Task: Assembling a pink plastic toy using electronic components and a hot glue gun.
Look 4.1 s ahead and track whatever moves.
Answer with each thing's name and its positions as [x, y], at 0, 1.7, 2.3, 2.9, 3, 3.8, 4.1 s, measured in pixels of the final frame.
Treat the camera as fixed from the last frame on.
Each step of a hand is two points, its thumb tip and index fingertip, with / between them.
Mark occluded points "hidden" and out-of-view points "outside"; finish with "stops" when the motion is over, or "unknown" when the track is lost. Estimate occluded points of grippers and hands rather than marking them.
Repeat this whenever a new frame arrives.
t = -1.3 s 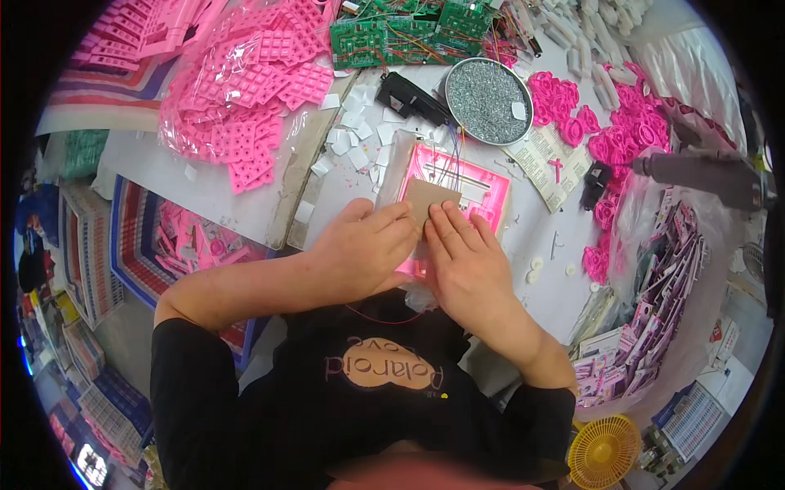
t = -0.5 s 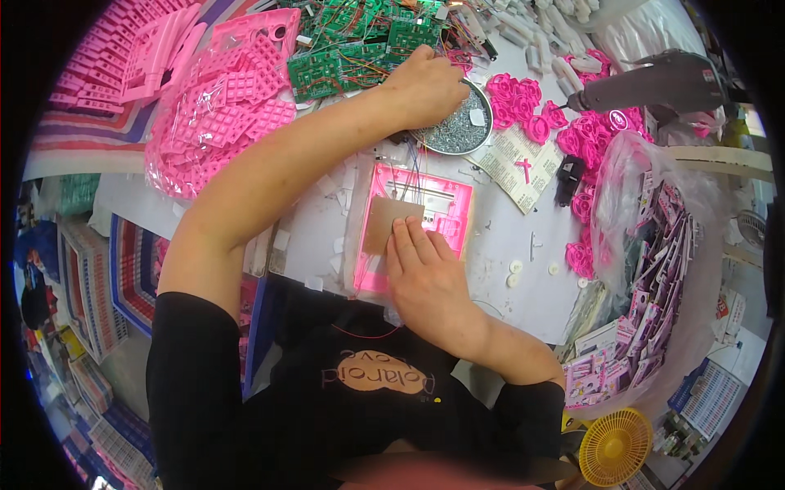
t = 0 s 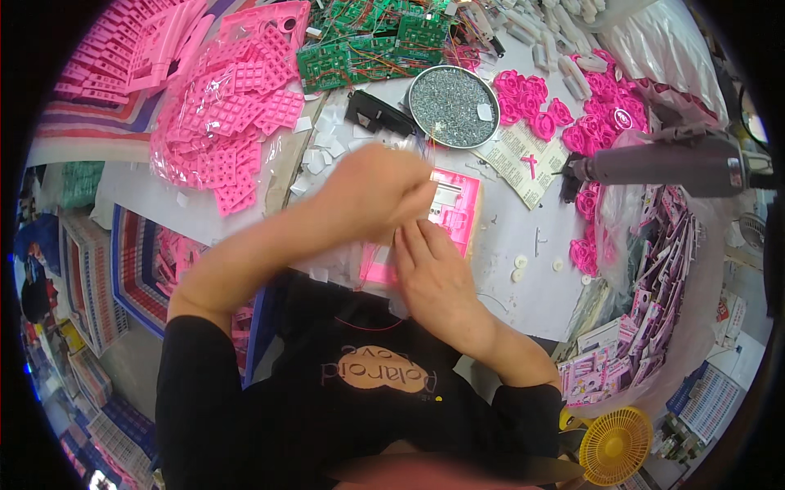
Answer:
grey electric screwdriver: [662, 167] [548, 234] [553, 237] [529, 233] [525, 232] [527, 223] [521, 221]
left hand: [421, 188]/[405, 189] [397, 247]/[392, 242] [397, 241]/[391, 235] [397, 241]/[386, 239] [397, 241]/[385, 239] [395, 243]/[398, 233] [397, 243]/[399, 235]
right hand: [411, 269]/[405, 231] [461, 224]/[481, 193] [467, 230]/[481, 195] [433, 234]/[452, 196] [430, 233]/[449, 193] [429, 205]/[457, 189] [426, 203]/[450, 188]

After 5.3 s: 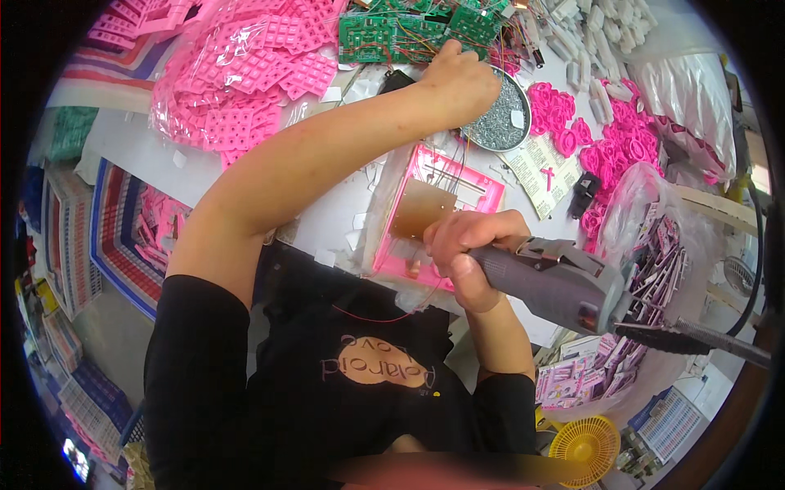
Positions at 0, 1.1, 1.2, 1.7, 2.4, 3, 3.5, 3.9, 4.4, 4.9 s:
grey electric screwdriver: [534, 278] [544, 219] [534, 213] [534, 181] [660, 167] stops
small brown circuit board: [413, 268] [413, 268] [413, 268] hidden hidden hidden [416, 239] stops
left hand: [483, 97]/[474, 96] [402, 267]/[393, 255] [400, 277]/[391, 267] [409, 275]/[416, 269] [387, 262]/[384, 251] [396, 282]/[399, 271] [396, 253]/[403, 243] [396, 240]/[400, 231] stops
right hand: [444, 260]/[469, 234] [450, 203]/[474, 175] [438, 194]/[463, 171] [433, 175]/[454, 153] [422, 268]/[414, 259] [451, 246]/[456, 240] [418, 245]/[415, 228] [420, 239]/[421, 232] [420, 241]/[423, 237] [423, 240]/[427, 236]

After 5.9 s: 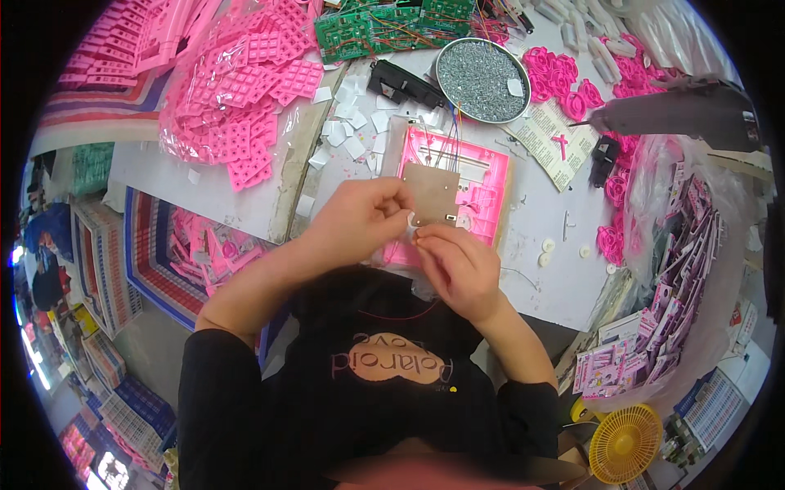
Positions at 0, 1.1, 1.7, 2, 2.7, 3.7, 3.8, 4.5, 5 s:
left hand: [406, 223]/[407, 218] [377, 268]/[368, 260] [416, 213]/[415, 205] [415, 242]/[422, 234] [391, 264]/[409, 233] [394, 271]/[414, 240] [395, 269]/[415, 239] [437, 293]/[460, 273] [427, 196]/[421, 183]
right hand: [422, 247]/[427, 238] [419, 258]/[418, 233] [421, 270]/[414, 241] [433, 252]/[440, 228] [471, 289]/[471, 284] [476, 289]/[474, 283] [472, 283]/[477, 280] [485, 266]/[480, 239] [448, 163]/[464, 166]

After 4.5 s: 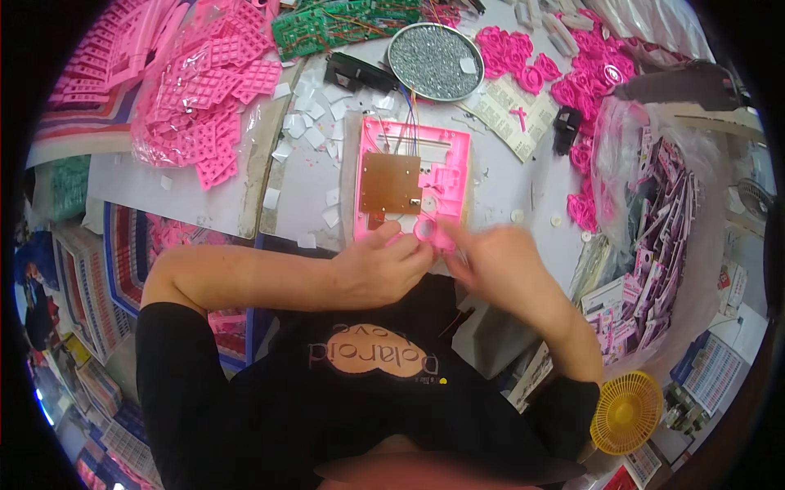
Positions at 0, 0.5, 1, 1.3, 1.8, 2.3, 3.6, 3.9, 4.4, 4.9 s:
left hand: [410, 274]/[431, 252] [391, 176]/[384, 165] [406, 154]/[404, 148] [415, 163]/[415, 154] [415, 159]/[409, 155] [423, 180]/[425, 169] [412, 154]/[416, 146] [419, 156]/[419, 150] [415, 156]/[419, 150] [365, 192]/[366, 176]
right hand: [455, 242]/[449, 216] [411, 144]/[428, 147] [414, 200]/[400, 184] [435, 132]/[424, 116] [434, 199]/[433, 191] [438, 195]/[443, 189] [444, 189]/[435, 174] [433, 185]/[426, 165] [433, 191]/[429, 169] [434, 202]/[433, 185]

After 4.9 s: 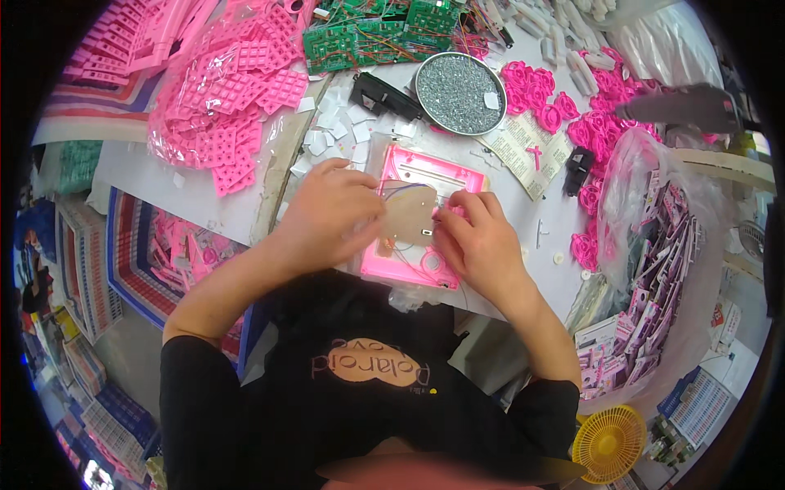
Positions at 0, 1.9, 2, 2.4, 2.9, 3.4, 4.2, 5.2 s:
white plastic motor module: hidden hidden hidden hidden hidden hidden [562, 55] [434, 200]
left hand: [376, 217]/[379, 202] [421, 189]/[420, 178] [422, 189]/[422, 180] [417, 202]/[423, 191] [415, 201]/[421, 192] [402, 187]/[406, 181] [398, 177]/[399, 171] [401, 176]/[400, 169]
right hand: [442, 232]/[442, 216] [440, 192]/[448, 181] [440, 194]/[449, 180] [451, 221]/[456, 189] [438, 232]/[444, 190] [472, 229]/[478, 194] [553, 79]/[566, 67] [457, 220]/[454, 187]

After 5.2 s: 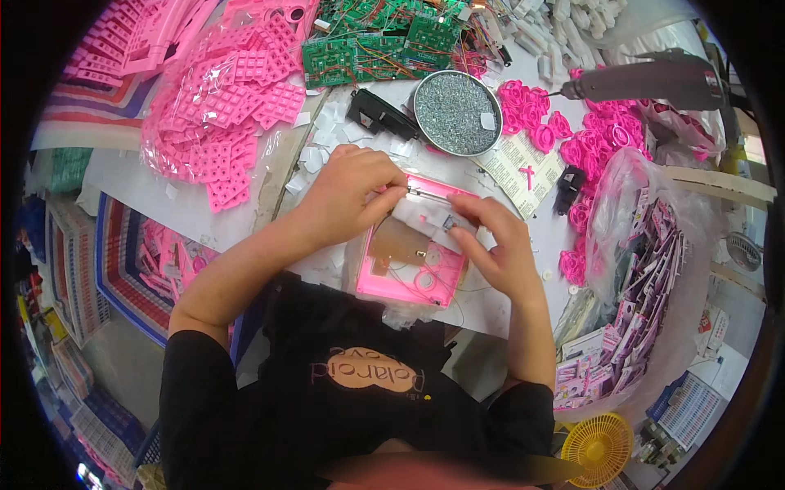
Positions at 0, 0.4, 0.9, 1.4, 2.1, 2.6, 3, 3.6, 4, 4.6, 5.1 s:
grey electric screwdriver: [644, 83] [644, 83] [644, 83] [644, 83] [644, 83] [644, 83] [644, 83] [635, 148] [596, 323] [592, 319] [595, 312]
white plastic motor module: [429, 222] [433, 219] [433, 216] [424, 222] [418, 229] [415, 233] [420, 232] [429, 234] stops
left hand: [398, 197]/[397, 190] [405, 210]/[405, 203] [418, 198]/[414, 190] [410, 214]/[408, 207] [418, 210]/[410, 206] [417, 203]/[411, 198] [452, 126]/[447, 121] [445, 193]/[434, 187] [418, 275]/[427, 265] [421, 231]/[419, 213] [412, 228]/[407, 211]
right hand: [452, 242]/[449, 209] [441, 238]/[449, 207] [436, 234]/[443, 197] [437, 240]/[434, 210] [446, 244]/[440, 215] [436, 248]/[430, 216] [444, 255]/[447, 218] [586, 146]/[601, 89] [539, 348]/[575, 293] [541, 333]/[571, 283] [541, 320]/[573, 276]

